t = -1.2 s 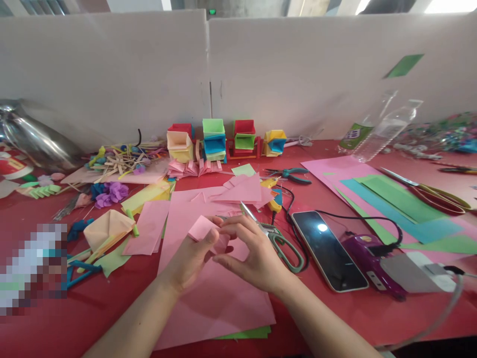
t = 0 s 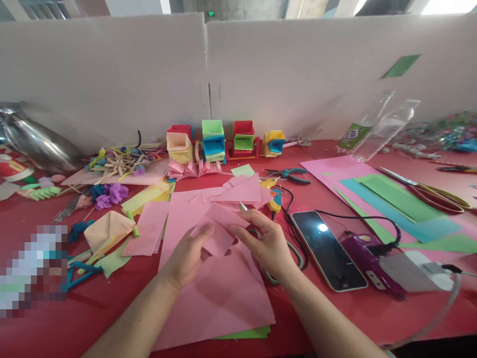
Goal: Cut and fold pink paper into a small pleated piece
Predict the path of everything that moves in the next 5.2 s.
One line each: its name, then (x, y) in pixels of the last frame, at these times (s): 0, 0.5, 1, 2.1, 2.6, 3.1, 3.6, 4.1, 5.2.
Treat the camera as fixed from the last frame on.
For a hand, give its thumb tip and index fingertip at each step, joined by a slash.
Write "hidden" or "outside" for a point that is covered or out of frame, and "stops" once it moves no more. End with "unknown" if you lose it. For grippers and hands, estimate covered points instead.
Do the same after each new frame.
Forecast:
left hand: (215, 224)/(222, 214) (218, 226)/(223, 215) (218, 224)/(223, 219) (207, 217)/(225, 220) unknown
right hand: (233, 226)/(231, 223) (239, 220)/(242, 230) (229, 236)/(227, 224) (229, 240)/(226, 226) (232, 231)/(235, 234) (233, 226)/(237, 230) (232, 226)/(235, 228) (234, 224)/(238, 228) (233, 224)/(237, 221)

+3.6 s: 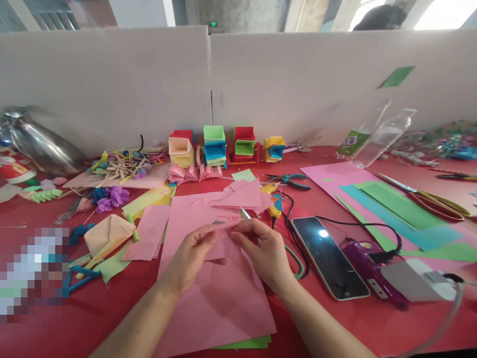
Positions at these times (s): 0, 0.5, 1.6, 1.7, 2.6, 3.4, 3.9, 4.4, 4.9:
small pink paper piece: (223, 236) (222, 236) (221, 236) (221, 235) (229, 237) (224, 241) (229, 241) (217, 233) (207, 222)
right hand: (233, 232)/(235, 234) (235, 230)/(239, 234) (234, 230)/(237, 227) (232, 231)/(235, 227) (242, 227)/(246, 230) (236, 233)/(238, 234) (240, 231)/(243, 231) (227, 242)/(233, 247) (244, 225)/(248, 236)

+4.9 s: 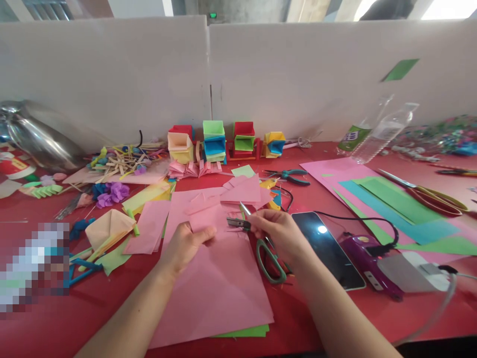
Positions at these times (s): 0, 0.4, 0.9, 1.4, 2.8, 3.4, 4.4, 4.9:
small pink paper piece: (206, 216) (218, 228) (217, 226) (219, 230) (214, 215) (224, 230) (216, 234) (213, 234)
left hand: (218, 229)/(216, 240) (226, 235)/(222, 247) (223, 235)/(220, 244) (227, 236)/(225, 247) (218, 230)/(214, 239) (217, 224)/(221, 229) (203, 214)/(217, 219) (224, 229)/(237, 229)
right hand: (243, 219)/(248, 229) (228, 234)/(236, 246) (231, 234)/(241, 242) (226, 233)/(239, 246) (244, 218)/(249, 230) (233, 228)/(242, 235) (237, 235)/(221, 227) (231, 231)/(224, 228)

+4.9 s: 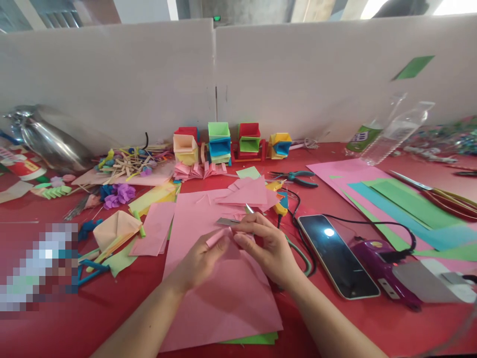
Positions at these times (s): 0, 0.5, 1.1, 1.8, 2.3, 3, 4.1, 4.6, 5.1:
small pink paper piece: (220, 238) (225, 247) (228, 246) (226, 247) (227, 245) (233, 246) (229, 243) stops
left hand: (231, 233)/(244, 233) (238, 247)/(248, 259) (235, 243)/(238, 249) (224, 232)/(221, 242) (224, 231)/(219, 243) (231, 243)/(228, 251) (236, 242)/(241, 236) (228, 237)/(239, 241) (233, 243)/(236, 245)
right hand: (238, 235)/(230, 232) (238, 241)/(239, 247) (240, 235)/(243, 246) (231, 243)/(234, 251) (235, 242)/(235, 248) (240, 236)/(242, 242) (240, 236)/(244, 245) (240, 233)/(237, 230) (238, 234)/(234, 222)

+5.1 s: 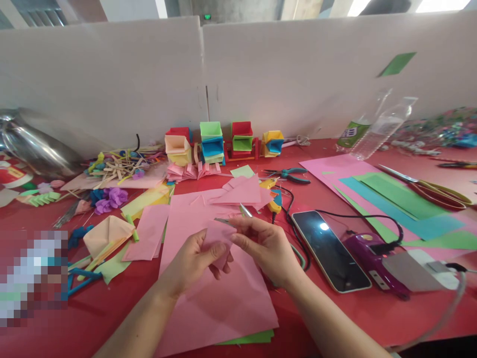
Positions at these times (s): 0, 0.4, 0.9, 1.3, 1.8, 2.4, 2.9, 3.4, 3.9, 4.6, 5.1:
small pink paper piece: (219, 244) (223, 240) (230, 240) (228, 246) (228, 244) (228, 247) (227, 247) (228, 246) (234, 244) (227, 245) (229, 240)
left hand: (227, 243)/(230, 245) (227, 239)/(231, 240) (223, 236)/(220, 249) (224, 238)/(220, 252) (227, 240)/(224, 253) (230, 246)/(230, 251) (222, 235)/(218, 251) (225, 240)/(220, 256) (225, 239)/(226, 253) (221, 239)/(221, 251) (227, 241)/(227, 244)
right hand: (231, 234)/(227, 222) (233, 231)/(235, 233) (233, 230)/(238, 232) (232, 235)/(235, 242) (234, 231)/(238, 240) (233, 230)/(237, 237) (233, 231)/(239, 238) (234, 230)/(235, 236) (242, 221)/(245, 229) (234, 231)/(237, 238) (239, 222)/(245, 232)

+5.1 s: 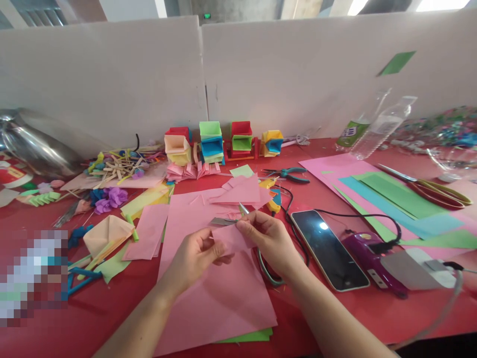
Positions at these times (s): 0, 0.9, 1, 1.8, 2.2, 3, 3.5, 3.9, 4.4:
small pink paper piece: (227, 240) (220, 232) (219, 233) (219, 232) (215, 232) (227, 238) (218, 227) (218, 230) (207, 229)
left hand: (226, 240)/(226, 244) (210, 222)/(225, 229) (212, 224)/(225, 231) (217, 233)/(221, 223) (210, 228)/(212, 215) (217, 230)/(222, 240) (204, 217)/(215, 214) (206, 219)/(211, 218) (198, 215)/(205, 216)
right hand: (237, 222)/(243, 232) (215, 258)/(219, 234) (216, 261)/(220, 236) (233, 235)/(227, 217) (236, 236)/(222, 213) (237, 226)/(239, 203) (227, 240)/(222, 231) (239, 241)/(228, 243) (232, 242)/(223, 227)

